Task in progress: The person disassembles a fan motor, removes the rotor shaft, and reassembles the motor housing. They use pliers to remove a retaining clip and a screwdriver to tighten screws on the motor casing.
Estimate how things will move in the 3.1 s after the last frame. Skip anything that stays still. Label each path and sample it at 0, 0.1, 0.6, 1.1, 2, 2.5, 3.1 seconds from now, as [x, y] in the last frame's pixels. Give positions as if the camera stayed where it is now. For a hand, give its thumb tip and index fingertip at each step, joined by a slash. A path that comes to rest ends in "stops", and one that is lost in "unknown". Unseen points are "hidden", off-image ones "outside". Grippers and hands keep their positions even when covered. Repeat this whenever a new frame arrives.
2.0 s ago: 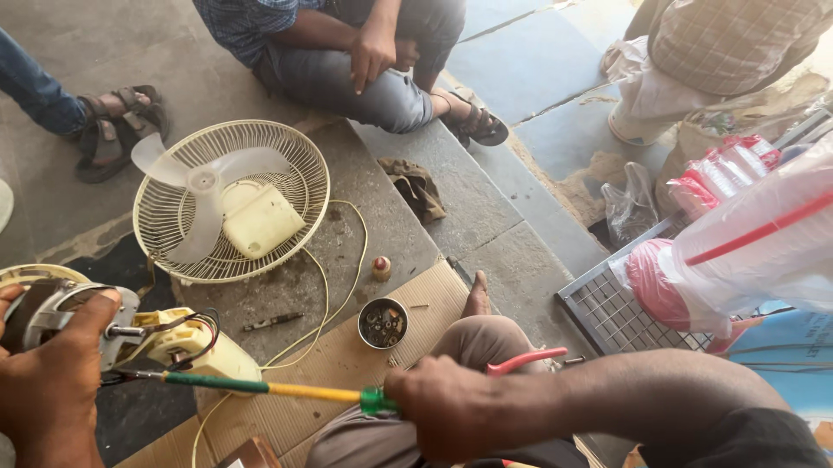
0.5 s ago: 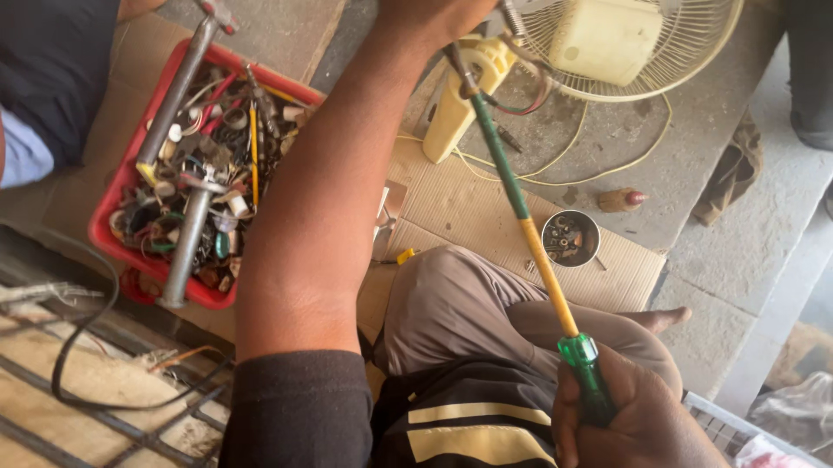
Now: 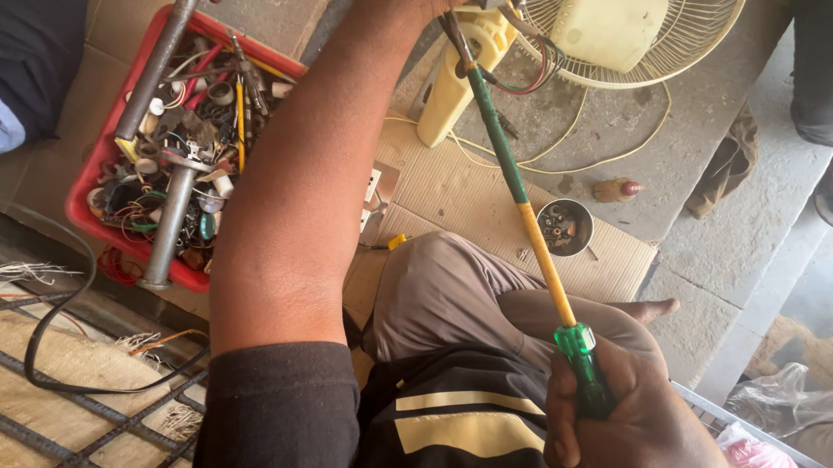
green and yellow screwdriver: [528, 218] [527, 218] [511, 196] [550, 192] [554, 181] [554, 184] [498, 184]
right hand: [561, 401]/[548, 346] [561, 402]/[550, 349] [548, 344]/[531, 304] [614, 305]/[629, 271] [622, 293]/[637, 259] [620, 304]/[638, 268] [562, 317]/[581, 274]

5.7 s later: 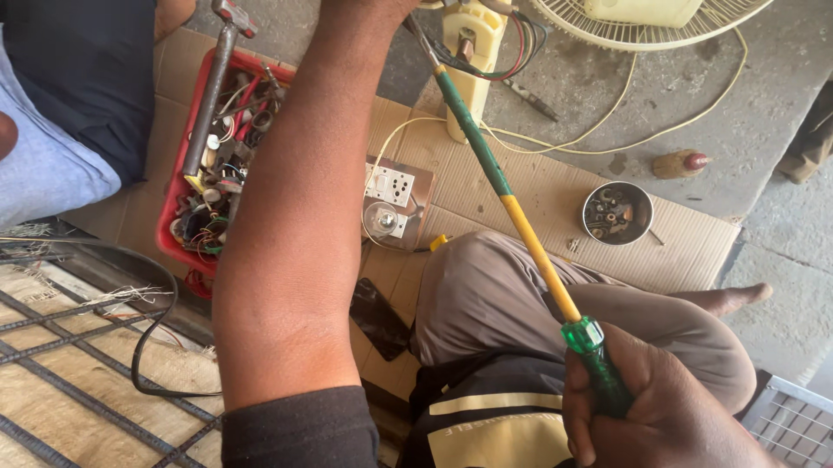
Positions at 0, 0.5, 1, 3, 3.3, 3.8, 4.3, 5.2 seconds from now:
green and yellow screwdriver: [515, 214] [519, 209] [529, 198] [541, 266] stops
red-handled pliers: [687, 460] [687, 460] [687, 460] [731, 327] [741, 266] [571, 214] [680, 247] [644, 99]
metal fan motor on cream stand: hidden hidden hidden [325, 83] [358, 141] [395, 112] [398, 99] [384, 145]
right hand: [578, 428]/[572, 382] [578, 393]/[568, 362] [594, 360]/[579, 332] [632, 369]/[644, 293] [691, 304]/[703, 231] [618, 167]/[517, 205] [599, 217]/[543, 203] [664, 91]/[568, 80]

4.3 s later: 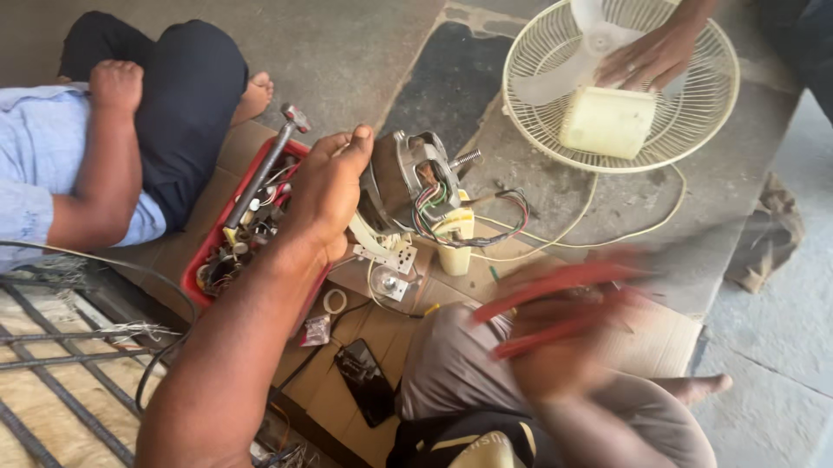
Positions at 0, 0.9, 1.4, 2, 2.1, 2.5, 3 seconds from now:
red-handled pliers: [605, 289] [578, 188] [482, 270] [630, 402] [626, 451] [598, 456] [598, 456]
metal fan motor on cream stand: [409, 182] [394, 214] [390, 215] [429, 190] [443, 187] [484, 189] [493, 198]
left hand: [366, 131]/[375, 143] [374, 156]/[389, 145] [373, 145]/[387, 133] [408, 129]/[414, 123] [421, 124]/[418, 122] [475, 121]/[453, 122] [488, 125]/[458, 119]
right hand: [563, 284]/[519, 271] [610, 193]/[539, 180] [511, 250]/[461, 263] [634, 376]/[616, 372] [623, 407]/[625, 402] [575, 229]/[581, 204] [563, 209]/[564, 201]

